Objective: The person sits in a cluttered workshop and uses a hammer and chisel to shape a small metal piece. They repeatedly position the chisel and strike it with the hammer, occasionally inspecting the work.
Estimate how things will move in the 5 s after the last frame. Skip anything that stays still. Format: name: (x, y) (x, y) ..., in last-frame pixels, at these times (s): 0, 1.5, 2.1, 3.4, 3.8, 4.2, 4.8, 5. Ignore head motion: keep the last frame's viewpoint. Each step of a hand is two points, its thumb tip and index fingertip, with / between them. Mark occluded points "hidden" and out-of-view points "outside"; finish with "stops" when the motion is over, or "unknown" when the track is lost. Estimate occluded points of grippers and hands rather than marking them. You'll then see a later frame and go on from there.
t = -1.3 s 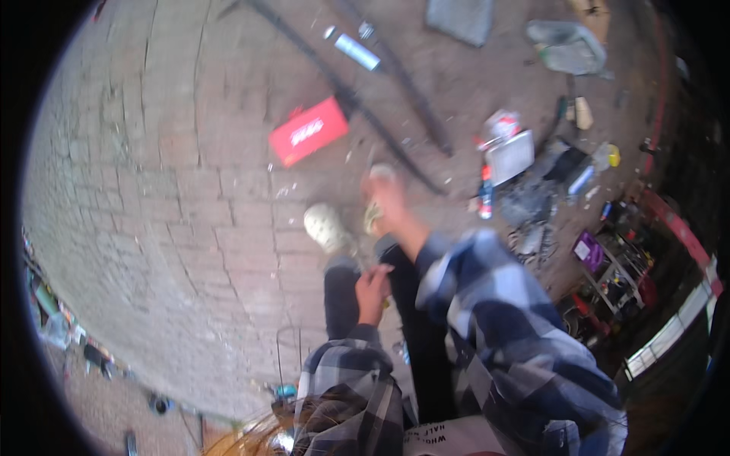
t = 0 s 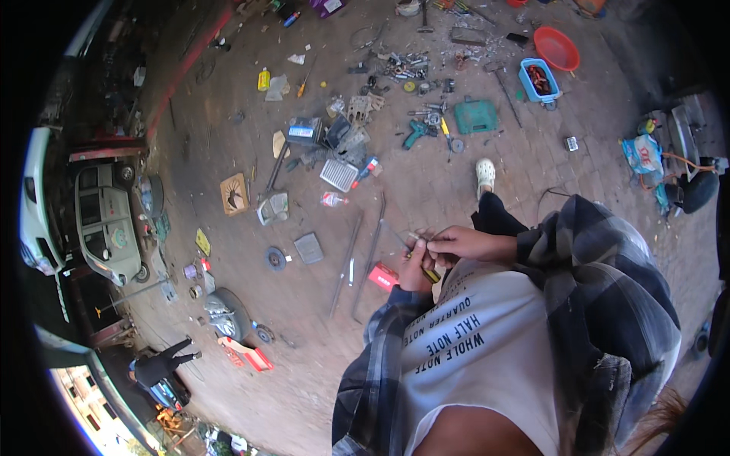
yellow and black flathead screwdriver: (414, 256) outside outside outside outside (524, 17) outside outside
small cylindrical metal piece: hidden outside outside outside outside (518, 18) outside outside
left hand: (421, 239)/(428, 233) outside outside outside outside (516, 17)/(518, 20) outside outside
right hand: (429, 245)/(430, 263) outside outside outside outside (515, 19)/(515, 21) outside outside

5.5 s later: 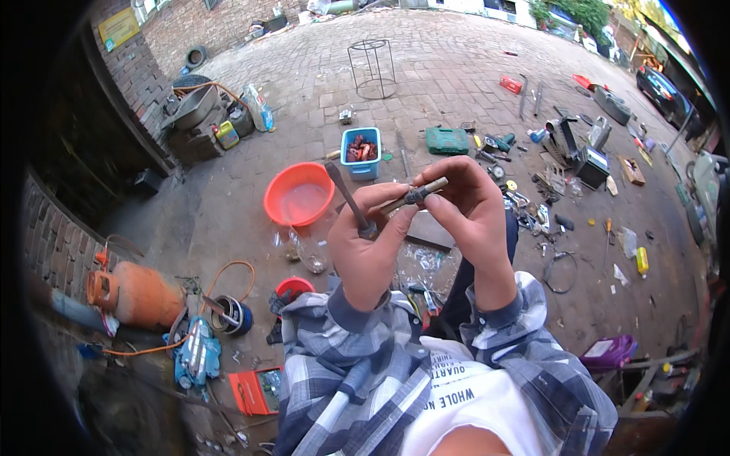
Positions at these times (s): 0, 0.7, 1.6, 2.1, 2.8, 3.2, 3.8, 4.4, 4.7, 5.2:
yellow and black flathead screwdriver: (360, 221) (421, 151) (425, 169) (428, 171) (425, 177) (454, 189) (499, 152) (512, 155) stops
small cylindrical metal piece: (415, 195) (453, 143) (455, 166) (455, 166) (446, 166) (408, 151) (476, 173) (488, 180) stops
left hand: (410, 212)/(399, 190) (447, 154)/(442, 141) (453, 174)/(445, 165) (453, 173)/(448, 166) (447, 169)/(442, 168) (410, 156)/(403, 150) (474, 179)/(470, 169) (485, 189)/(481, 181) (483, 190)/(482, 180) (479, 192)/(479, 181)
right hand: (428, 201)/(430, 172) (459, 147)/(458, 137) (462, 168)/(464, 157) (462, 166)/(464, 160) (429, 204)/(429, 205) (458, 201)/(459, 202) (480, 172)/(481, 170) (494, 174)/(494, 178) (493, 172)/(494, 177) (488, 173)/(492, 177)

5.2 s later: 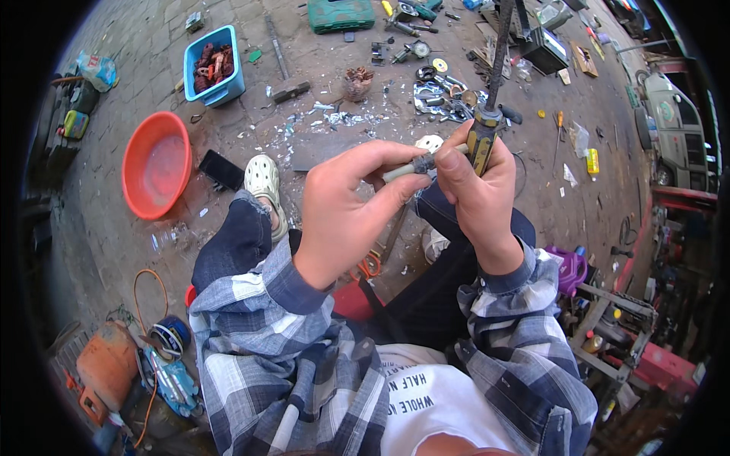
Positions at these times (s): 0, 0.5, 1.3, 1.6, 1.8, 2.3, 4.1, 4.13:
yellow and black flathead screwdriver: (489, 109) (475, 92) (437, 130) (438, 124) (437, 113) (423, 111) (399, 184) (398, 183)
small cylindrical metal piece: (424, 163) (415, 149) (396, 147) (396, 144) (396, 143) (389, 144) (356, 150) (354, 149)
left hand: (414, 184)/(412, 153) (408, 167)/(426, 156) (385, 165)/(409, 158) (386, 162)/(406, 151) (388, 167)/(395, 152) (388, 160)/(381, 148) (365, 167)/(368, 159) (362, 167)/(366, 158)
right hand: (440, 155)/(444, 152) (465, 131)/(441, 133) (420, 157)/(418, 134) (410, 152)/(407, 138) (410, 149)/(398, 132) (404, 148)/(391, 131) (388, 151)/(379, 178) (384, 151)/(374, 178)

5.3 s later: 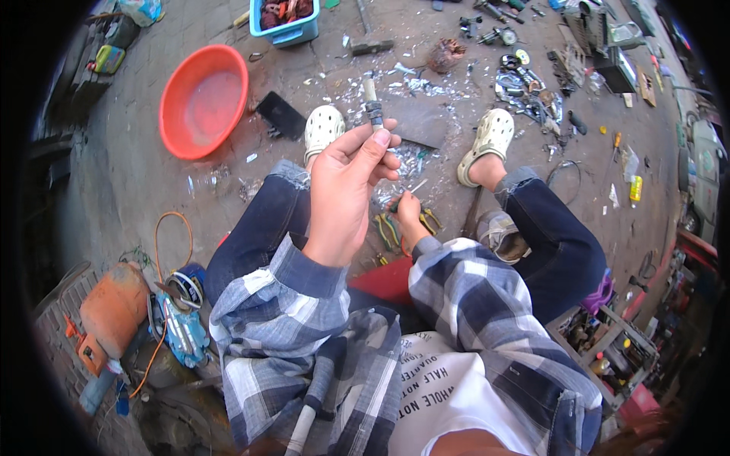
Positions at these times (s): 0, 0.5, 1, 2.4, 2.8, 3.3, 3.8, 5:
small cylindrical metal piece: (374, 112) (487, 96) (509, 98) (517, 69) (554, 127) (573, 126) (522, 86) (464, 68)
thin green-handled screwdriver: (407, 195) (513, 182) (531, 194) (564, 146) (601, 137) (585, 142) (557, 158) (487, 167)
left hand: (382, 133)/(393, 122) (482, 129)/(477, 109) (503, 127)/(505, 111) (504, 97)/(519, 92) (549, 146)/(546, 131) (556, 142)/(555, 115) (541, 115)/(545, 93) (459, 82)/(464, 60)
right hand: (404, 186)/(396, 191) (513, 199)/(511, 175) (526, 209)/(530, 185) (567, 157)/(547, 136) (598, 129)/(578, 120) (594, 134)/(577, 137) (571, 167)/(560, 150) (489, 184)/(486, 146)

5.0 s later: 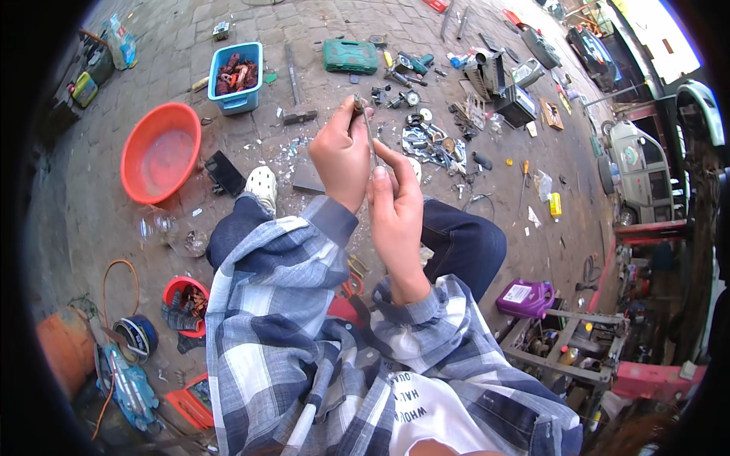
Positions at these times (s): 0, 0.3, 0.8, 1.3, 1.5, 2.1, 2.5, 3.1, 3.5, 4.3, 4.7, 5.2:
small cylindrical metal piece: (358, 107) (353, 107) (372, 101) (367, 101) (372, 101) (355, 104) (352, 106) (420, 129) (424, 125) (314, 199) (327, 228) (329, 234)
thin green-handled screwdriver: (376, 163) (373, 153) (440, 140) (395, 160) (400, 158) (377, 148) (379, 143) (463, 123) (473, 140) (372, 201) (346, 226) (342, 235)
left hand: (355, 117)/(358, 102) (355, 116)/(356, 104) (387, 108)/(388, 99) (378, 110)/(380, 100) (381, 112)/(383, 104) (357, 114)/(362, 103) (356, 114)/(359, 105) (409, 138)/(410, 119) (407, 122)/(417, 110) (325, 198)/(332, 198) (327, 227)/(334, 229) (331, 234)/(335, 235)
right hand: (379, 172)/(374, 151) (372, 162)/(376, 140) (438, 147)/(434, 131) (401, 167)/(395, 136) (403, 168)/(399, 140) (381, 164)/(380, 136) (383, 157)/(379, 130) (452, 122)/(443, 118) (448, 143)/(453, 133) (371, 203)/(377, 195) (344, 228)/(346, 224) (341, 235)/(339, 231)

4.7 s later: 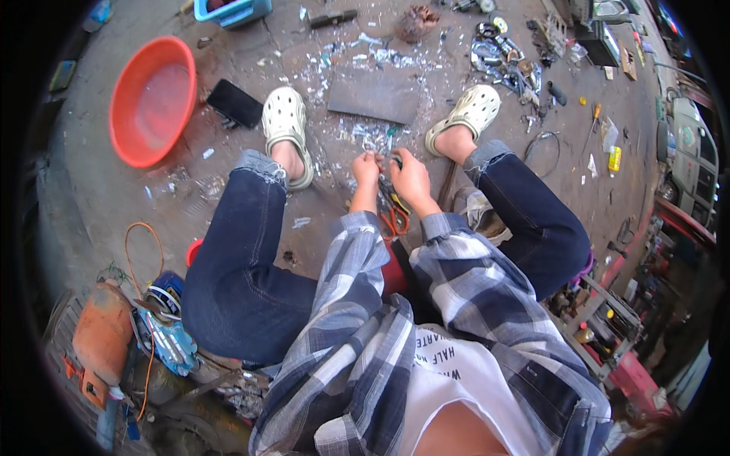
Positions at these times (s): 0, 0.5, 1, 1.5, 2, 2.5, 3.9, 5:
small cylindrical metal piece: (370, 150) (371, 156) (368, 148) (366, 107) (371, 109) (371, 109) (365, 102) (361, 104)
thin green-handled screwdriver: (395, 158) (389, 166) (390, 155) (380, 125) stops
left hand: (370, 149)/(378, 151) (373, 155)/(378, 157) (369, 145)/(372, 144) (370, 116)/(368, 127) (375, 116)/(373, 129) (376, 118)/(372, 130) (371, 121)/(367, 122) (369, 113)/(363, 123)
right hand: (392, 162)/(394, 154) (388, 168)/(385, 161) (388, 156)/(387, 146) (381, 125)/(379, 118) (381, 127)/(380, 120) (380, 128)/(377, 117) (378, 119)/(377, 118) (382, 119)/(381, 116)

